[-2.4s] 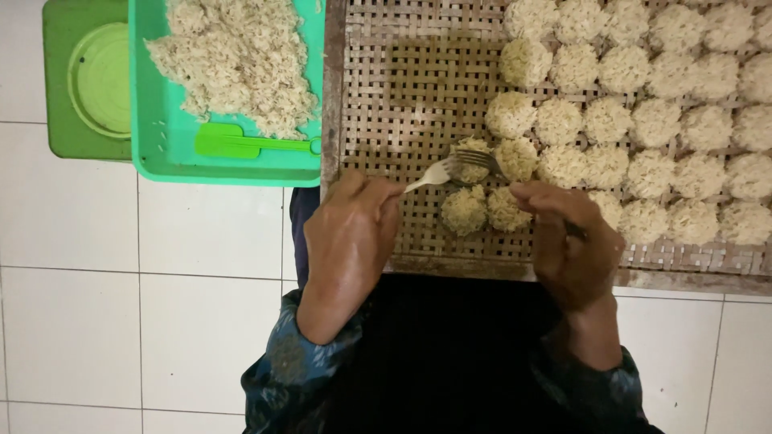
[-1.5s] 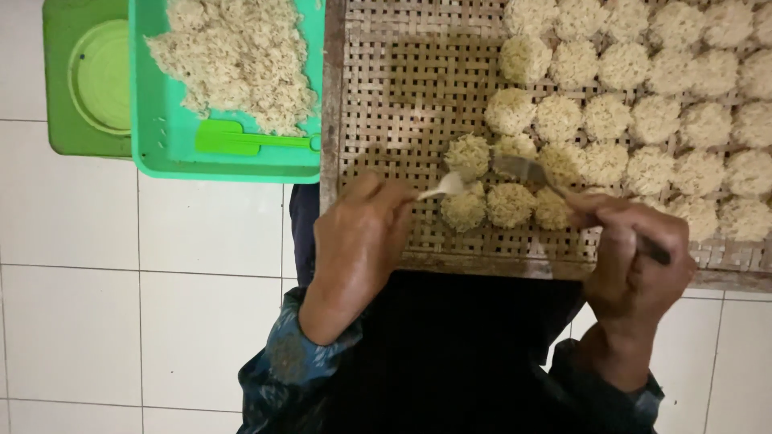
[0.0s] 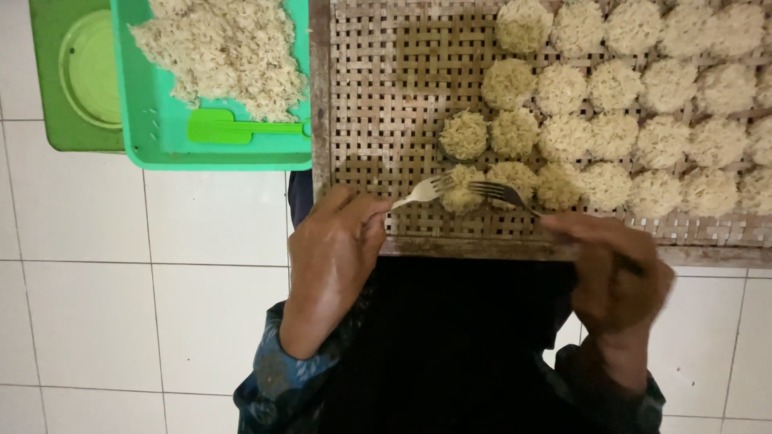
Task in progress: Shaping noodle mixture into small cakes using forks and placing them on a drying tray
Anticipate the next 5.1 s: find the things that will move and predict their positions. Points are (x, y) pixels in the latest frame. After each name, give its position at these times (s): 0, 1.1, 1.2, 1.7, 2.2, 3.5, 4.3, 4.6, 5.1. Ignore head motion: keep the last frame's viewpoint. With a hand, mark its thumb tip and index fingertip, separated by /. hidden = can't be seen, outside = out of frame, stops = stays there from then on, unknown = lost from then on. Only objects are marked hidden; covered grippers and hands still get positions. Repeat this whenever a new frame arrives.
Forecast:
light silver fork: (410, 198) (405, 208) (408, 210) (406, 210) (410, 212) (410, 171) (409, 165) (407, 169) (422, 213)
dark metal fork: (532, 212) (535, 204) (516, 215) (532, 205) (530, 209) (518, 171) (527, 175) (506, 171) (532, 211)
left hand: (376, 224)/(384, 207) (370, 231)/(375, 215) (373, 231)/(381, 219) (374, 230)/(377, 219) (372, 237)/(384, 220) (377, 195)/(381, 181) (379, 190)/(383, 178) (373, 197)/(380, 177) (385, 233)/(394, 217)
right hand: (581, 236)/(576, 229) (586, 230)/(590, 231) (560, 240)/(553, 239) (581, 218)/(567, 214) (579, 218)/(584, 219) (566, 183)/(561, 181) (568, 196)/(560, 191) (545, 183)/(543, 177) (597, 222)/(573, 221)

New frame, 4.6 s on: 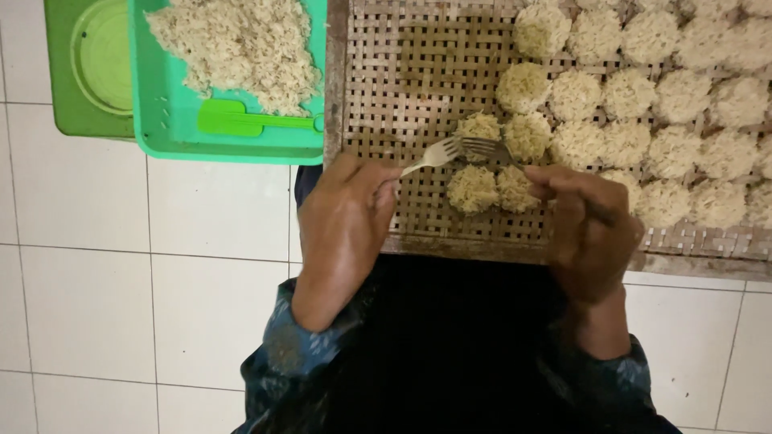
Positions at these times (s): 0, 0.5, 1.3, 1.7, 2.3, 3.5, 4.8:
light silver fork: (422, 164) (435, 209) (444, 197) (429, 199) (423, 208) (421, 207) (412, 206)
dark metal fork: (522, 170) (545, 211) (540, 200) (545, 193) (519, 220) (511, 207) (519, 211)
left hand: (387, 191)/(395, 171) (396, 228)/(407, 212) (414, 216)/(421, 202) (387, 220)/(398, 207) (393, 228)/(397, 219) (388, 222)/(397, 214) (380, 226)/(388, 212)
right hand: (561, 184)/(560, 178) (612, 226)/(587, 224) (586, 222)/(581, 216) (589, 218)/(591, 210) (550, 254)/(554, 248) (546, 232)/(542, 232) (552, 237)/(549, 237)

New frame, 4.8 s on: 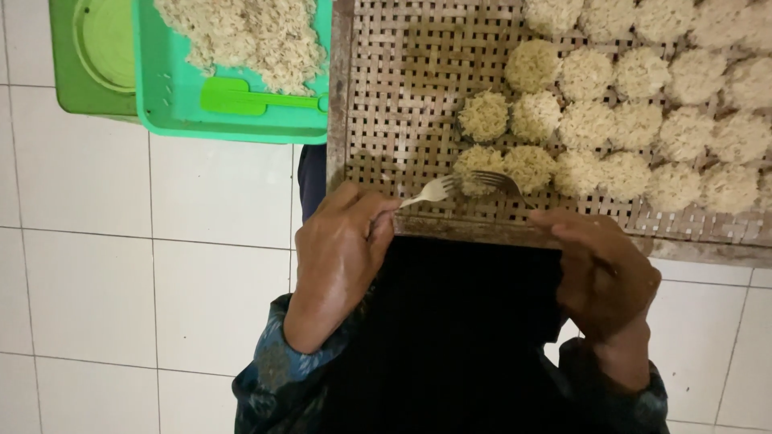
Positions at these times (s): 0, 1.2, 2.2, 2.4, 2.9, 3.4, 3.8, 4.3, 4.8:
light silver fork: (419, 198) (451, 184) (417, 199) (418, 201) (424, 207) (422, 203) (415, 202) (421, 206) (380, 205)
dark metal fork: (530, 206) (560, 188) (540, 217) (541, 210) (525, 200) (535, 212) (558, 209) (531, 207) (532, 199)
left hand: (385, 218)/(393, 204) (424, 200)/(425, 190) (387, 218)/(395, 202) (387, 219)/(395, 207) (389, 226)/(398, 210) (386, 219)/(395, 208) (384, 222)/(391, 208) (389, 225)/(395, 216) (355, 230)/(359, 216)
right hand: (563, 234)/(559, 233) (604, 212)/(593, 208) (585, 251)/(586, 254) (582, 234)/(583, 237) (560, 230)/(558, 228) (581, 240)/(573, 239) (599, 240)/(603, 236) (579, 230)/(571, 227) (580, 216)/(580, 214)

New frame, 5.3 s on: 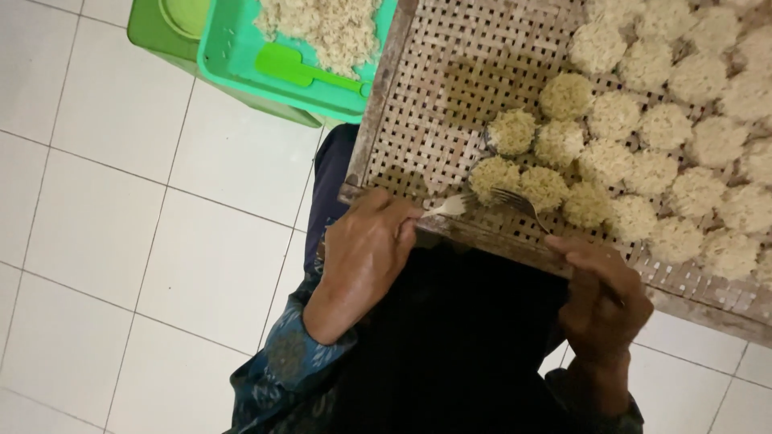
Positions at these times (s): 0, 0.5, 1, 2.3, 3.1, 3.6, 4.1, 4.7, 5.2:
light silver fork: (438, 210) (437, 210) (456, 207) (468, 203) (463, 199) (461, 203) (474, 210) (491, 212) (482, 193)
dark metal fork: (544, 229) (545, 235) (551, 230) (578, 231) (569, 217) (569, 225) (582, 240) (590, 242) (629, 248)
left hand: (407, 225)/(415, 213) (412, 226)/(416, 210) (422, 221)/(431, 211) (431, 218)/(439, 206) (430, 211)/(437, 203) (430, 216)/(435, 208) (439, 221)/(449, 209) (456, 223)/(464, 210) (446, 210)/(456, 196)
right hand: (577, 258)/(576, 260) (582, 271)/(575, 271) (589, 267)/(584, 267) (613, 268)/(613, 266) (598, 249)/(597, 247) (600, 258)/(605, 256) (624, 273)/(619, 275) (612, 279)/(626, 272) (678, 295)/(688, 294)

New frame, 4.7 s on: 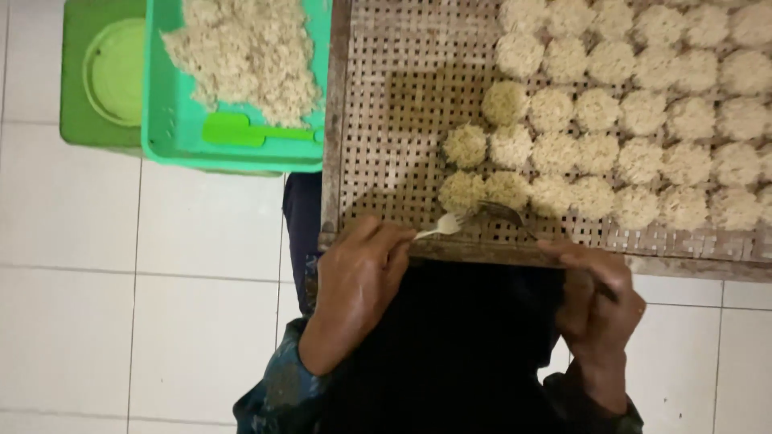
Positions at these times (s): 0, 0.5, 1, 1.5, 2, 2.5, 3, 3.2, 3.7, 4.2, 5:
light silver fork: (434, 230) (423, 214) (421, 205) (420, 210) (421, 207) (420, 209) (423, 197) (428, 196) (416, 188) (406, 191) (419, 192)
dark metal fork: (533, 236) (567, 235) (552, 219) (513, 216) (536, 230) (556, 235) (564, 257) (556, 248) (563, 229) (565, 219) (526, 204)
left hand: (405, 248)/(409, 235) (393, 238)/(400, 222) (391, 230)/(399, 213) (395, 230)/(400, 224) (393, 226)/(398, 220) (394, 227)/(395, 218) (395, 212)/(395, 206) (398, 213)/(400, 207) (386, 210)/(387, 198) (377, 215)/(383, 199) (396, 210)/(396, 204)
right hand: (561, 266)/(569, 259) (618, 270)/(625, 268) (588, 256)/(590, 245) (550, 250)/(541, 246) (571, 288)/(566, 259) (607, 272)/(611, 267) (613, 295)/(615, 287) (608, 289)/(607, 278) (605, 265)/(609, 254) (622, 263)/(619, 245) (565, 231)/(556, 219)

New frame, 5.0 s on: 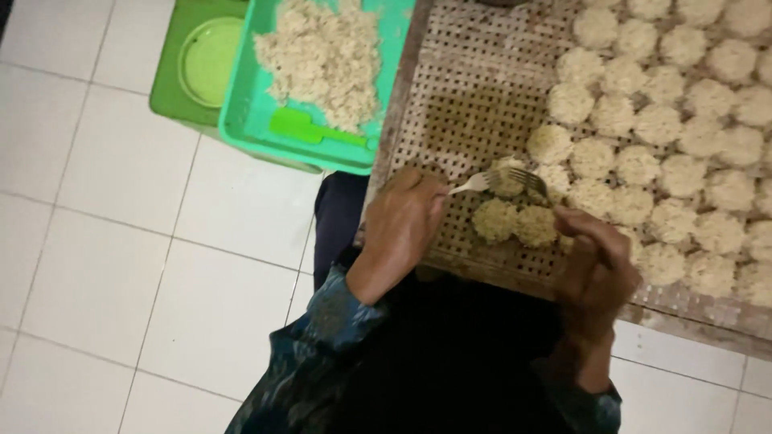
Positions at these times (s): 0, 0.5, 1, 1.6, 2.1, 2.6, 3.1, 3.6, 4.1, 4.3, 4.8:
light silver fork: (464, 187) (456, 187) (462, 193) (470, 187) (483, 184) (465, 184) (457, 184) (458, 195) (478, 224) (484, 234) (464, 226)
dark metal fork: (554, 207) (560, 211) (575, 212) (574, 197) (566, 204) (569, 200) (570, 203) (591, 239) (574, 249) (559, 251) (571, 240)
left hand: (443, 200)/(443, 195) (431, 204)/(435, 192) (434, 206)/(442, 199) (443, 199)/(450, 193) (457, 194)/(463, 189) (436, 198)/(446, 191) (431, 198)/(438, 190) (431, 213)/(437, 202) (448, 234)/(456, 226) (458, 244)/(466, 235) (438, 241)/(445, 234)
right hand: (584, 232)/(578, 222) (597, 234)/(592, 227) (614, 234)/(598, 225) (603, 219)/(587, 214) (597, 226)/(584, 222) (604, 216)/(587, 213) (606, 218)/(589, 215) (635, 268)/(624, 259) (605, 277)/(600, 267) (579, 272)/(569, 274) (594, 261)/(580, 258)

